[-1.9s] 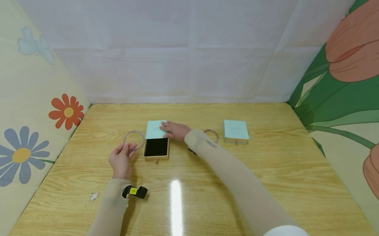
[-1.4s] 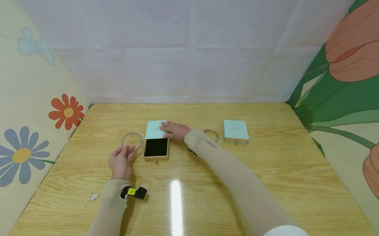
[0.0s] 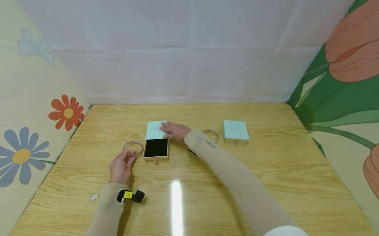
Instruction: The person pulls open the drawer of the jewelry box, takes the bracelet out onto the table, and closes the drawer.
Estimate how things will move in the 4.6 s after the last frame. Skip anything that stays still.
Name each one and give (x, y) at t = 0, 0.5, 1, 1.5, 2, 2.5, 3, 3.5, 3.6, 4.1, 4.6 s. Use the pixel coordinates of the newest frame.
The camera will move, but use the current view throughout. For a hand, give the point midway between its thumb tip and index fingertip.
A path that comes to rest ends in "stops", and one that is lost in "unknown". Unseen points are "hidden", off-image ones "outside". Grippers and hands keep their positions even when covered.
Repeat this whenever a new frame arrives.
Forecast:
left hand: (126, 151) (126, 153) (128, 156) (127, 157) (127, 157) (126, 157) (130, 157) (141, 160) (142, 161) (149, 163) (154, 163)

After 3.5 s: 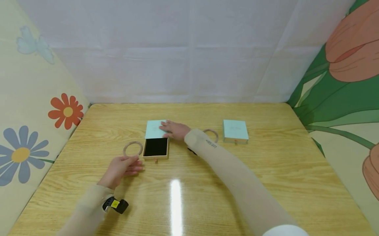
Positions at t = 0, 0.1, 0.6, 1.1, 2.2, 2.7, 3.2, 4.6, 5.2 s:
left hand: (140, 160) (141, 160) (149, 162) (154, 163) (157, 160) (157, 157) (157, 154) (158, 147) (158, 145)

